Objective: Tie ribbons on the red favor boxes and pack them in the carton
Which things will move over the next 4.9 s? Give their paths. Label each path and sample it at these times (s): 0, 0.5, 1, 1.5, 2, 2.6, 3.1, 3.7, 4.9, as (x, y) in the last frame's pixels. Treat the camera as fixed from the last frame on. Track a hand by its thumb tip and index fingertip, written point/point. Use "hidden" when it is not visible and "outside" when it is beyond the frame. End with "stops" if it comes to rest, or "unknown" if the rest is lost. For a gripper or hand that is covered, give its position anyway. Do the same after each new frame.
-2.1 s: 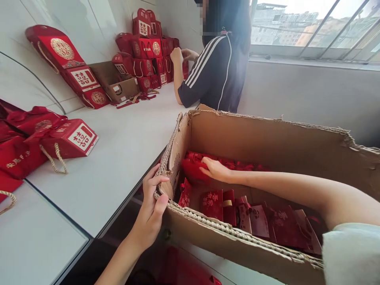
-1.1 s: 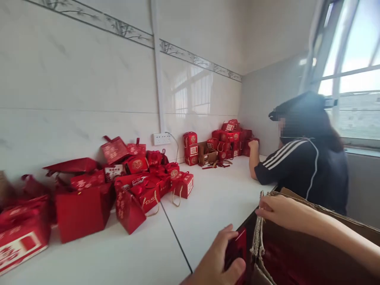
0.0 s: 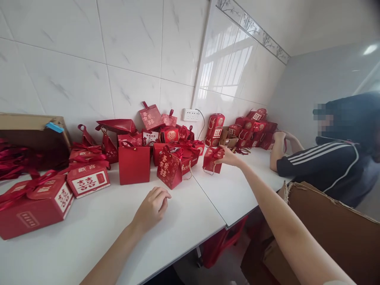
red double-happiness favor box with gold rope handles: (213, 160) (190, 216) (195, 219) (195, 217) (197, 219) (198, 223) (199, 221) (201, 223) (200, 225)
left hand: (165, 198)/(171, 201) (159, 193)/(159, 194) (185, 192)/(176, 203) (180, 199)/(175, 213) (195, 199)/(195, 200) (199, 206)/(196, 208) (201, 204)/(198, 207) (201, 208)/(198, 210) (202, 207)/(199, 204)
right hand: (214, 164)/(217, 147) (207, 190)/(199, 171) (201, 188)/(214, 204) (206, 200)/(212, 209) (211, 204)/(214, 219) (220, 228)/(235, 250) (171, 236)/(164, 276) (185, 258)/outside (229, 198)/(229, 211)

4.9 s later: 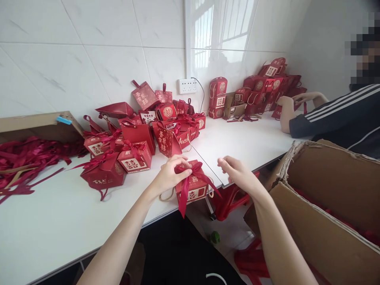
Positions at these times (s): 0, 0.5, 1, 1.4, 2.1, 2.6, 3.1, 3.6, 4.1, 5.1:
red double-happiness favor box with gold rope handles: (191, 184) (192, 183) (192, 183) (192, 183) (217, 175) (329, 173) outside outside outside (316, 174)
left hand: (191, 170)/(190, 168) (180, 169)/(175, 179) (179, 167)/(175, 179) (179, 169)/(175, 180) (225, 206)/(231, 215) (246, 155)/(244, 153) (312, 199)/(305, 196) (308, 200)/(300, 197) (305, 202)/(300, 198) (307, 206)/(304, 202)
right hand: (215, 159)/(218, 172) (199, 164)/(207, 173) (202, 163)/(211, 174) (207, 166)/(210, 178) (219, 187)/(244, 163) outside/(340, 172) outside outside outside (337, 173)/(323, 175)

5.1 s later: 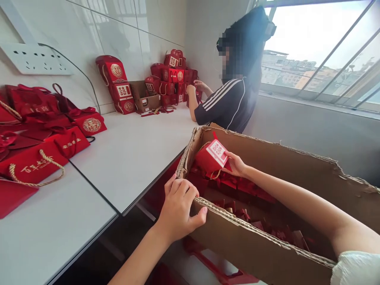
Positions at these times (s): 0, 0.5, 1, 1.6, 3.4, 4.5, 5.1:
red double-happiness favor box with gold rope handles: (212, 158) (201, 169) hidden hidden hidden hidden hidden
left hand: (200, 204)/(198, 200) (211, 211)/(201, 197) outside/(69, 266) unknown
right hand: (221, 153)/(216, 157) (198, 171)/(202, 159) (129, 153)/(135, 148) unknown

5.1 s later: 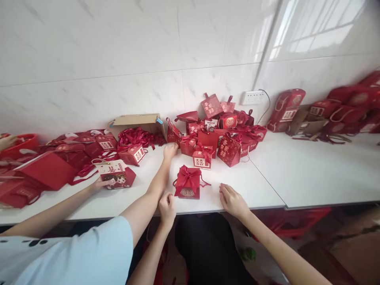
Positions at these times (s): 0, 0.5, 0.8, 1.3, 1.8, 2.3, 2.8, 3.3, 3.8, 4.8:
red favor box with satin bow and red cord handles: (188, 183) (188, 183) (188, 183) (186, 184) (213, 189) (218, 191) (218, 192) (219, 192) (223, 191) (225, 195)
left hand: (169, 192)/(169, 203) (168, 187)/(174, 200) (188, 197)/(185, 205) (182, 169)/(187, 171) (211, 178)/(212, 182) (213, 175)/(214, 180) (212, 181)/(209, 184) (213, 183)/(212, 185) (212, 181)/(214, 180) (217, 182)/(217, 186)
right hand: (220, 192)/(216, 192) (221, 190)/(217, 192) (212, 171)/(212, 185) (194, 168)/(201, 177) (217, 170)/(226, 178) (229, 174)/(235, 185) (228, 173)/(235, 184) (230, 175)/(237, 185) (233, 174)/(242, 184) (235, 176)/(245, 187)

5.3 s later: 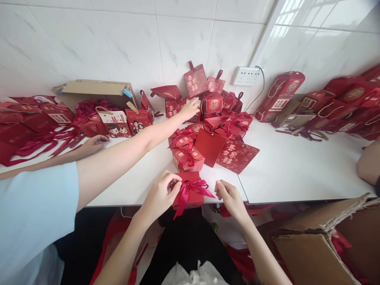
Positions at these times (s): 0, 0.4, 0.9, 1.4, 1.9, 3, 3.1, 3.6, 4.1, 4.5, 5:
red favor box with satin bow and red cord handles: (188, 191) (189, 189) (190, 190) (192, 190) (196, 189) (196, 190) (195, 190) (195, 191) (196, 192) stops
left hand: (179, 182)/(181, 184) (187, 184)/(190, 184) (187, 185)/(189, 187) (191, 185)/(191, 188) (194, 184)/(194, 186) (194, 184)/(195, 188) (194, 184)/(195, 187) (184, 179)/(178, 189) (184, 182)/(177, 195) (184, 180)/(177, 192) (188, 197)/(185, 188)
right hand: (216, 180)/(216, 194) (178, 216)/(178, 226) (199, 205)/(204, 225) (209, 198)/(218, 212) (190, 215)/(192, 231) (210, 192)/(220, 206) (211, 200)/(224, 215) (201, 171)/(212, 183) (211, 181)/(211, 190) (212, 178)/(215, 187) (203, 191)/(203, 172)

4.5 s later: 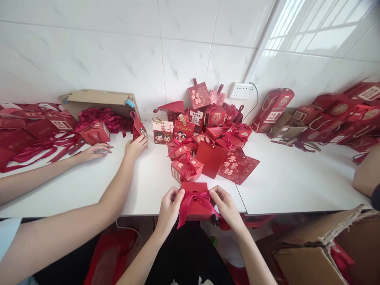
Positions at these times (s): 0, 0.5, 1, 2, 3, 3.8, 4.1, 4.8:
red favor box with satin bow and red cord handles: (195, 201) (195, 205) (201, 205) outside (363, 278) (359, 268) (365, 273) outside
left hand: (183, 190)/(176, 202) (187, 207)/(183, 198) (193, 194)/(189, 194) (320, 240)/(319, 226) (337, 277)/(322, 255) outside/(328, 264) outside/(330, 266) outside/(329, 270)
right hand: (211, 188)/(214, 197) (202, 201)/(202, 181) (205, 223)/(214, 180) outside (362, 279)/outside (328, 240)/(335, 237) unknown

